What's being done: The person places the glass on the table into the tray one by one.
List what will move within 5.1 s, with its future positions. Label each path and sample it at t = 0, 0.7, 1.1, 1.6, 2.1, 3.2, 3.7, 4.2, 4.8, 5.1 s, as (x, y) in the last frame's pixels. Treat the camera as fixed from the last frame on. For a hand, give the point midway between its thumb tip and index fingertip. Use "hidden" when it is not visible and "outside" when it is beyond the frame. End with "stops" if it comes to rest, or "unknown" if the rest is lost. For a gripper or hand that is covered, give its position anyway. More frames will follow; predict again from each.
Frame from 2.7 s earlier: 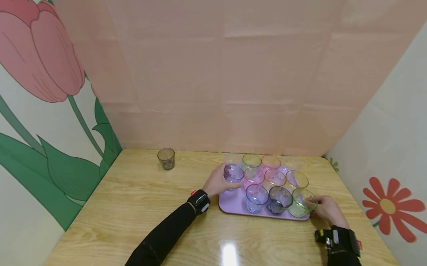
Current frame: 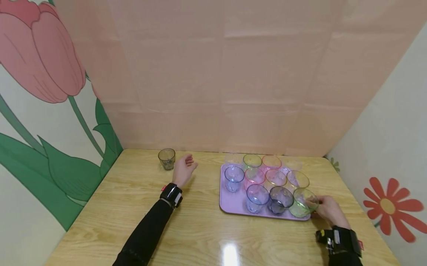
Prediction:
smoky gray glass: (167, 159) (167, 159) (167, 157) (167, 158) (167, 158) (172, 165) (176, 167) (198, 173) (217, 183) (224, 187)
left hand: (206, 159) (183, 151) (177, 154) (178, 155) (178, 156) (184, 160) (190, 162) (212, 169) (233, 183) (239, 187)

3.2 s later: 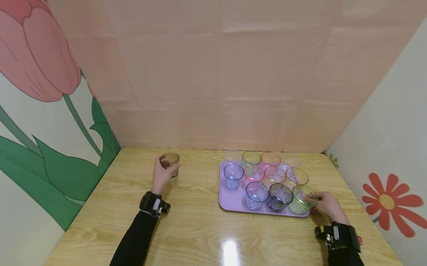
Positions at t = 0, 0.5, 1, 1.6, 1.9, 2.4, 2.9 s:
smoky gray glass: (171, 163) (174, 165) (197, 171) (216, 182) (224, 185) (232, 193) (234, 194)
left hand: (183, 159) (189, 161) (211, 167) (233, 181) (238, 185) (245, 194) (246, 194)

